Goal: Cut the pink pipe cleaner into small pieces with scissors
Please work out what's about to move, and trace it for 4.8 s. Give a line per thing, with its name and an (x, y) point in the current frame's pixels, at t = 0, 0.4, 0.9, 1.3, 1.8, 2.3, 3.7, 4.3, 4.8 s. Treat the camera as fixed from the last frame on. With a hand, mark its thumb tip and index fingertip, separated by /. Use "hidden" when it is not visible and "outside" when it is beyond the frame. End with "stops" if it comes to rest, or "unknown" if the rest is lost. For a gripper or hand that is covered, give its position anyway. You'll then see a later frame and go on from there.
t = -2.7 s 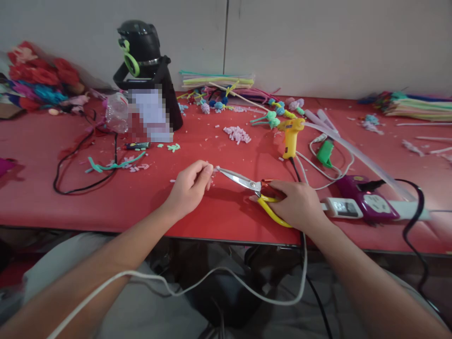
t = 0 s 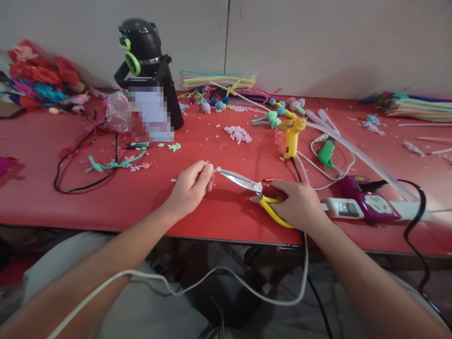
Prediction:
scissors with yellow and red handles: (259, 189) (259, 189) (259, 189) (263, 186) (261, 186) (259, 187) (254, 185) (255, 186) (262, 173)
short pink pipe cleaner: (215, 169) (215, 170) (214, 170) (216, 173) (195, 158) hidden hidden hidden hidden
short pink pipe cleaner: hidden hidden hidden hidden hidden hidden hidden (202, 160) (229, 176)
left hand: (213, 167)/(208, 184) (213, 167)/(208, 184) (212, 167)/(208, 184) (214, 171)/(210, 185) (196, 161)/(196, 164) (194, 173)/(192, 175) (236, 141)/(235, 140) (203, 157)/(199, 158) (229, 176)/(227, 181)
right hand: (252, 197)/(280, 201) (252, 198)/(281, 200) (253, 197)/(279, 201) (253, 193)/(278, 199) (253, 194)/(275, 198) (253, 194)/(277, 198) (252, 192)/(271, 195) (252, 195)/(268, 195) (246, 187)/(267, 190)

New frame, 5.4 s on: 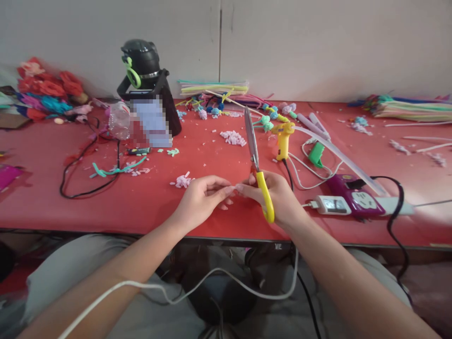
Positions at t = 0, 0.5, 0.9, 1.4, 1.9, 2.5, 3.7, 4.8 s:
scissors with yellow and red handles: (257, 168) (256, 168) (254, 171) (251, 175) (255, 186) (254, 189) stops
short pink pipe cleaner: (236, 187) (235, 189) (234, 190) (232, 193) (212, 172) stops
left hand: (234, 189)/(232, 191) (234, 190)/(230, 193) (235, 192)/(230, 197) (232, 191)/(226, 198) (213, 172)/(209, 182) (210, 171)/(207, 180) stops
right hand: (236, 189)/(251, 185) (236, 190)/(250, 187) (234, 193)/(248, 188) (231, 194)/(246, 192) (248, 200)/(277, 198) (248, 201)/(266, 199) (246, 202)/(273, 201) (245, 203)/(272, 201)

